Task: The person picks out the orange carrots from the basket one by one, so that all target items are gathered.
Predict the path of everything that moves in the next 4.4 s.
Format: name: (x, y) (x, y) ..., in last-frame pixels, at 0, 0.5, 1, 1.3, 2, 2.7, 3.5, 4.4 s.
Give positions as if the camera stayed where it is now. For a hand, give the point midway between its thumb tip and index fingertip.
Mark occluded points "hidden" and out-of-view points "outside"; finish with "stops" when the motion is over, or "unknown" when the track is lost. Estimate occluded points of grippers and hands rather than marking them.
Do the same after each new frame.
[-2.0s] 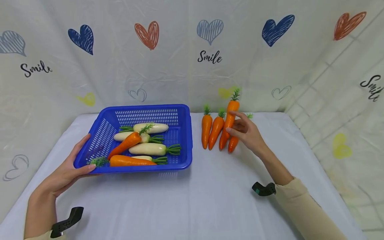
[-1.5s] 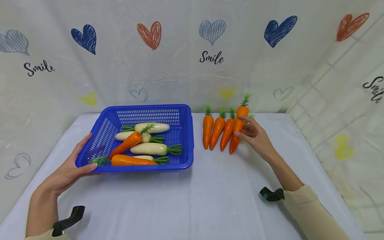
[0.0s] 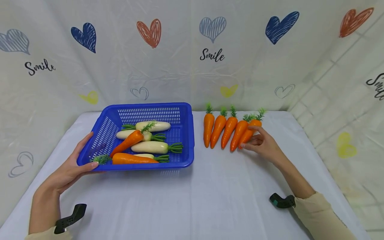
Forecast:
right hand: (250, 137) (249, 140) (251, 137) (251, 134) (240, 124) (222, 121) (198, 118) (179, 122)

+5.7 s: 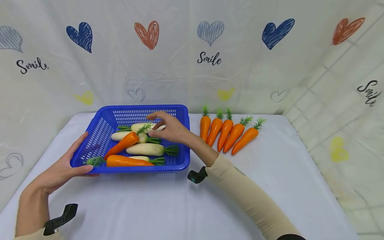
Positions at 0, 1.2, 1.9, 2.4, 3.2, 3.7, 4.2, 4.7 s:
orange carrot: (124, 143) (124, 143) (124, 144) (131, 141) (137, 138) (145, 132) (154, 129) (165, 120)
right hand: (152, 126) (137, 134) (137, 138) (143, 139) (151, 137) (157, 129) (165, 123) (180, 108)

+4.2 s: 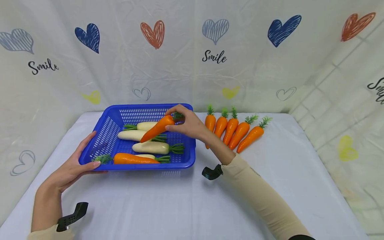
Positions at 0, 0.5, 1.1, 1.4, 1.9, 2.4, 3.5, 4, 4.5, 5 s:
orange carrot: (159, 127) (171, 119) (190, 118) (194, 119) (200, 121) (209, 120) (230, 124) (242, 128) (253, 134) (256, 138)
right hand: (170, 121) (185, 107) (207, 101) (207, 104) (212, 106) (221, 105) (244, 110) (255, 116) (266, 122) (270, 127)

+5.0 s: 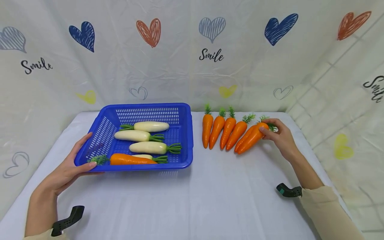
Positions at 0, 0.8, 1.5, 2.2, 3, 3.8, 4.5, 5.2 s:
orange carrot: (254, 137) (255, 141) (255, 140) (259, 143) stops
right hand: (267, 126) (267, 132) (269, 130) (270, 126) (251, 121) (232, 121) (215, 121) (195, 127)

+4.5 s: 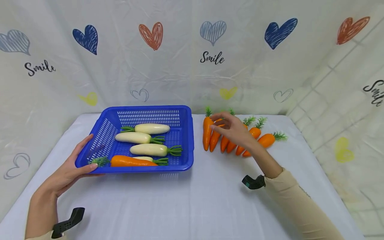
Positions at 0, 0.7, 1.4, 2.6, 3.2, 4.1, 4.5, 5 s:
right hand: (216, 123) (196, 129) (178, 132) (155, 141) (150, 147) (148, 159) (147, 161) (148, 165)

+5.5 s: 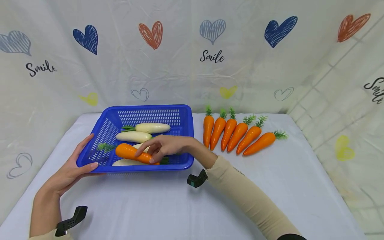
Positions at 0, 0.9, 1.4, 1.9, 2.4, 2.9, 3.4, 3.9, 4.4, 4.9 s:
orange carrot: (136, 154) (150, 132) (159, 126) (170, 118) (179, 115) (191, 113) (204, 114) (217, 114) (231, 114) (247, 118)
right hand: (147, 160) (156, 140) (164, 133) (175, 125) (184, 121) (195, 119) (207, 120) (221, 119) (235, 120) (250, 123)

